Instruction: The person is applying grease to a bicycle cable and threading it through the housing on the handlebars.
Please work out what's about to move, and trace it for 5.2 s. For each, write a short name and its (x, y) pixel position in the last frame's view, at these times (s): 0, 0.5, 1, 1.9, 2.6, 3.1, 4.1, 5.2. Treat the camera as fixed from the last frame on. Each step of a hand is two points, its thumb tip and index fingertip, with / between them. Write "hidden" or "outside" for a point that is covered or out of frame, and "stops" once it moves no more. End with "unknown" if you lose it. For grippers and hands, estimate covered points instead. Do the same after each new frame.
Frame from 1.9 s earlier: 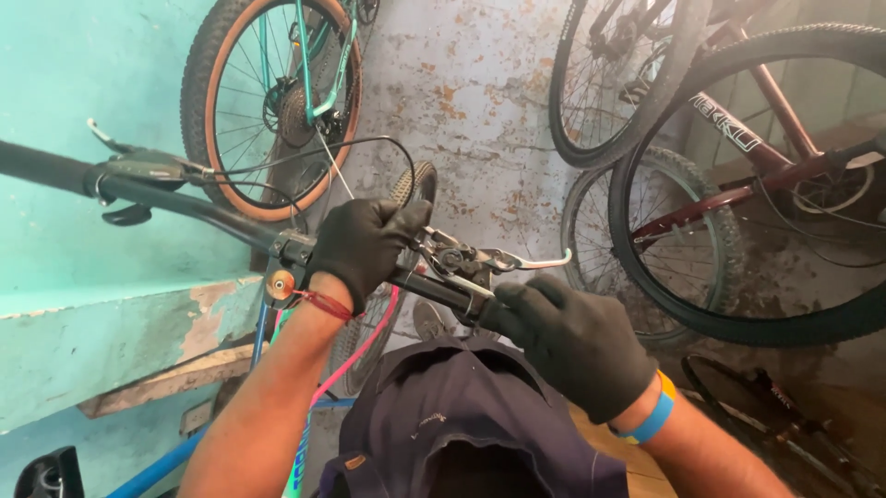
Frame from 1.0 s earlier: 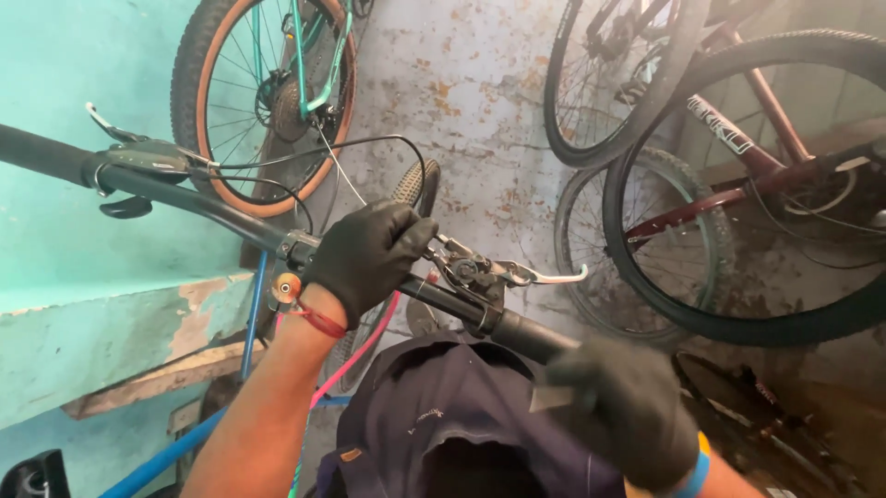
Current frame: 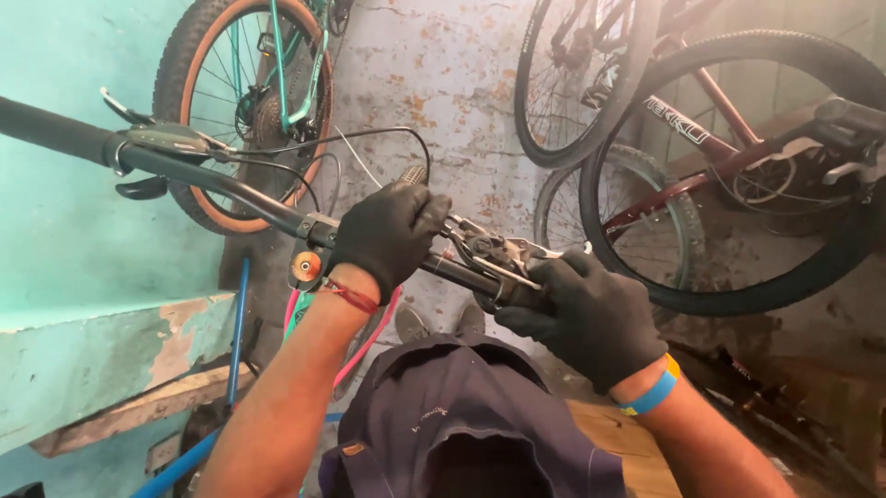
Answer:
black handlebar of green bicycle: (316, 230) (320, 231) (332, 225) (329, 222) (325, 222) (323, 225) (343, 273) (326, 252)
silver Allen key: (507, 274) (507, 269) (506, 264) (500, 264) (496, 264) (496, 279) (491, 396) (507, 295)
thin silver inner cable: (367, 170) (372, 171) (370, 169) (361, 173) (368, 145) (412, 175) (437, 272) (438, 252)
left hand: (444, 198)/(418, 233) (452, 206)/(415, 235) (445, 197)/(404, 230) (434, 194)/(398, 235) (433, 199)/(414, 180) (441, 203)/(416, 249) (517, 382)/(525, 370) (490, 286)/(527, 318)
right hand: (501, 317)/(543, 280) (528, 307)/(528, 267) (519, 288)/(538, 303) (513, 294)/(520, 268) (511, 296)/(514, 255) (506, 308)/(501, 269) (535, 392)/(518, 380) (422, 233)/(421, 195)

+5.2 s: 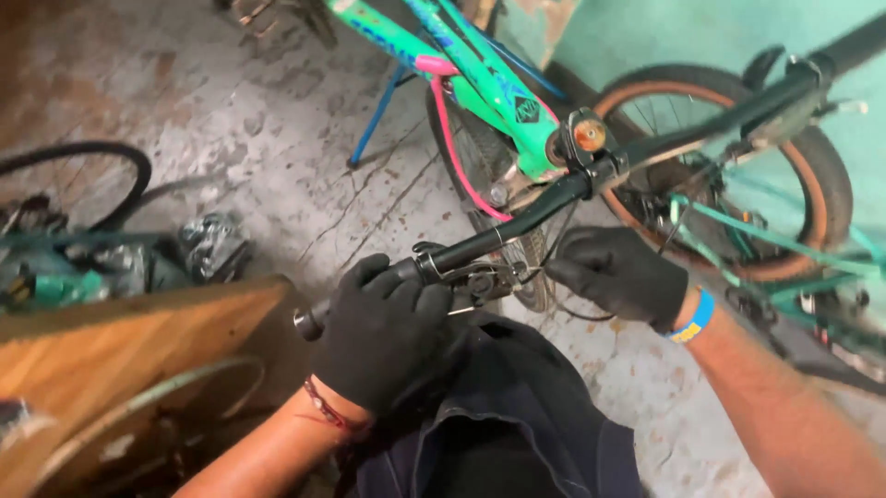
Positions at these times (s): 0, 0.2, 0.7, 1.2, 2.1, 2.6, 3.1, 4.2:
silver Allen key: (461, 311) (470, 310) hidden hidden (442, 336) (442, 252) (460, 277) (482, 312)
thin silver inner cable: (536, 271) (546, 270) (538, 270) (517, 267) (520, 276) (521, 278) (537, 283) (547, 288)
left hand: (478, 301)/(429, 317) (477, 313)/(446, 310) (443, 326)/(431, 265) (415, 313)/(427, 274) (465, 339)/(426, 297) (465, 322)/(444, 258) (457, 324)/(462, 275) (455, 329)/(461, 304)
right hand: (551, 267)/(585, 287) (558, 254)/(583, 279) (544, 268)/(535, 250) (545, 268)/(523, 251) (529, 263)/(510, 253) (536, 282)/(517, 268) (542, 287)/(521, 272) (567, 282)/(540, 265)

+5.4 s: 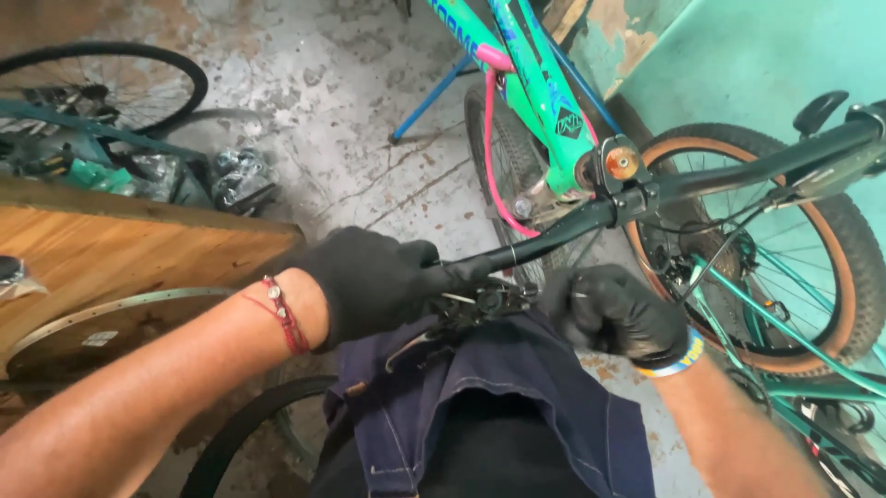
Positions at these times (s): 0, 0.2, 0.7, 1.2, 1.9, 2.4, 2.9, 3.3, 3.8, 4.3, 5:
silver Allen key: (456, 294) (456, 293) (452, 291) (443, 283) (439, 285) (436, 278) (435, 283) (437, 285) (439, 304) (401, 289) (402, 219)
thin silver inner cable: (542, 293) (544, 293) (542, 292) (542, 289) (547, 294) (560, 297) (573, 300) (584, 303) (570, 295) (554, 332) (582, 327)
left hand: (425, 306)/(445, 298) (427, 301)/(437, 287) (428, 306)/(446, 287) (429, 303)/(467, 260) (428, 310)/(453, 270) (430, 300)/(454, 264) (430, 304)/(451, 267) (429, 312)/(466, 266) (434, 328)/(475, 288) (386, 291)/(455, 271) (394, 222)/(406, 234)
right hand: (576, 282)/(589, 330) (556, 269)/(565, 307) (574, 275)/(562, 309) (605, 307)/(600, 291) (564, 306)/(562, 283) (580, 316)/(552, 308) (598, 306)/(581, 295) (635, 314)/(647, 253) (578, 308)/(579, 293) (564, 352)/(609, 350) (621, 304)/(629, 305)

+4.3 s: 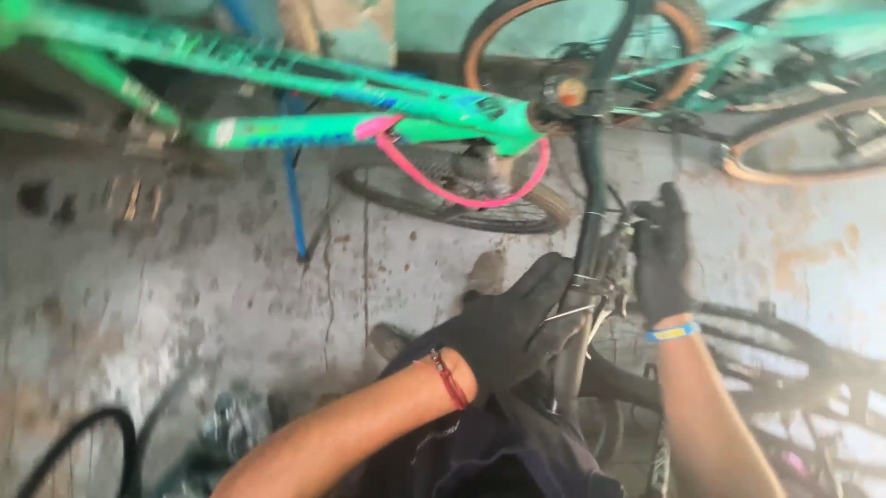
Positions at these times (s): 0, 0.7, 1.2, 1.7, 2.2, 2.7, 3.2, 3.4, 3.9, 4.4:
silver Allen key: (568, 314) (481, 282) (425, 264) (406, 228) (455, 214) (435, 211) (409, 209) (362, 243) hidden hidden
thin silver inner cable: (630, 221) (637, 199) (644, 191) hidden hidden hidden hidden hidden hidden hidden
left hand: (570, 326)/(571, 264) (486, 290)/(491, 287) (424, 272)/(439, 267) (408, 241)/(404, 252) (466, 232)/(463, 233) (455, 230)/(450, 248) (441, 223)/(457, 226) (350, 252)/(363, 258) (152, 274)/(186, 273) (108, 294)/(126, 280)
right hand: (650, 223)/(668, 190) (641, 160)/(636, 155) (675, 148)/(638, 159) (434, 294)/(428, 288) (424, 265)/(429, 254) (501, 275)/(503, 259) (402, 277)/(415, 257) (368, 278)/(369, 261) (117, 280)/(113, 269) (62, 331)/(47, 319)

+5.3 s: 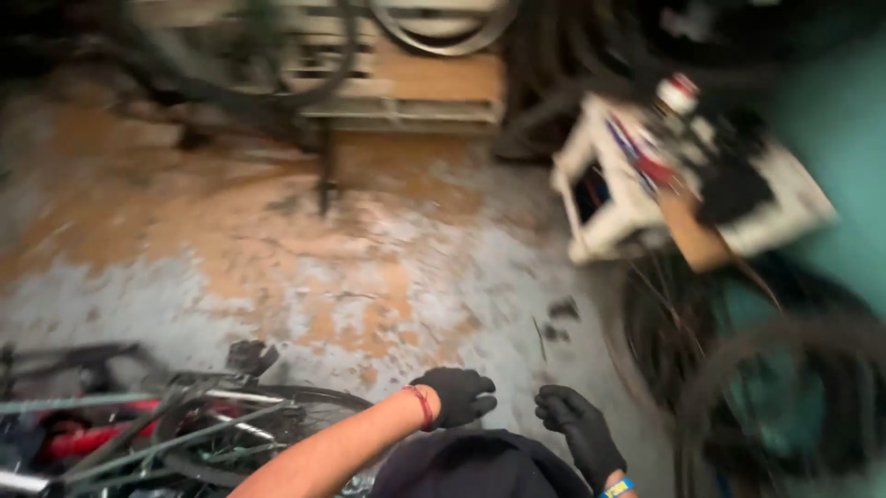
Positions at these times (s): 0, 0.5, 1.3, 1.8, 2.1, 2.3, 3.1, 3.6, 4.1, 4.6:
left hand: (492, 406)/(492, 395) (384, 293)/(384, 278) (56, 122)/(77, 133) outside outside outside outside outside outside outside
right hand: (546, 402)/(538, 396) (418, 238)/(406, 245) (50, 105)/(63, 117) outside outside outside outside outside outside outside

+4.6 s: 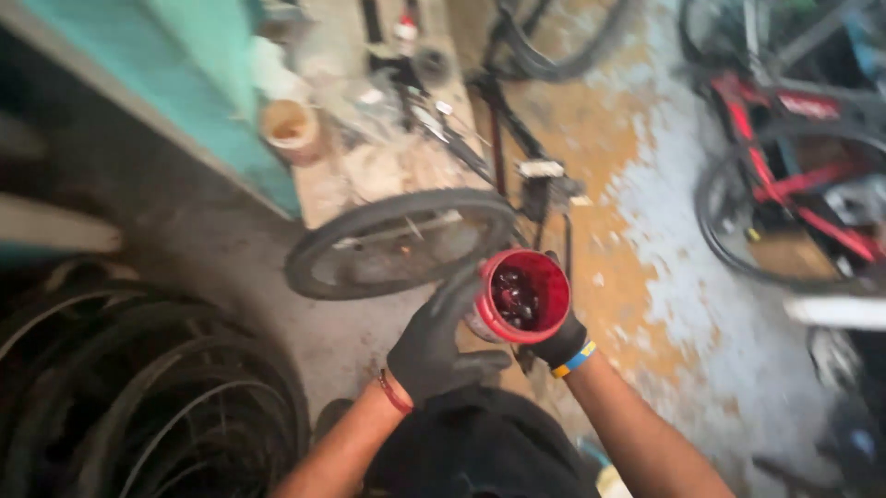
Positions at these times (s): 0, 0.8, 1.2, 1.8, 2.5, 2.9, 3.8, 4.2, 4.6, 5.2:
red grease jar: (519, 297) (686, 459) (731, 492) outside (686, 458) (698, 437) (622, 346) (577, 298) (557, 281) (567, 281)
left hand: (520, 361)/(498, 279) outside/(669, 399) outside/(738, 436) outside/(699, 444) (666, 495)/(694, 415) (685, 497)/(696, 395) (609, 394)/(608, 299) (574, 351)/(569, 259) (561, 332)/(547, 243) (574, 325)/(566, 242)
right hand: (509, 313)/(519, 257) outside/(698, 496) outside/(722, 488) (699, 424)/(695, 395) outside/(694, 449) outside/(807, 466) (664, 359)/(627, 341) (670, 313)/(596, 299) (629, 287)/(595, 265) (704, 302)/(632, 261)

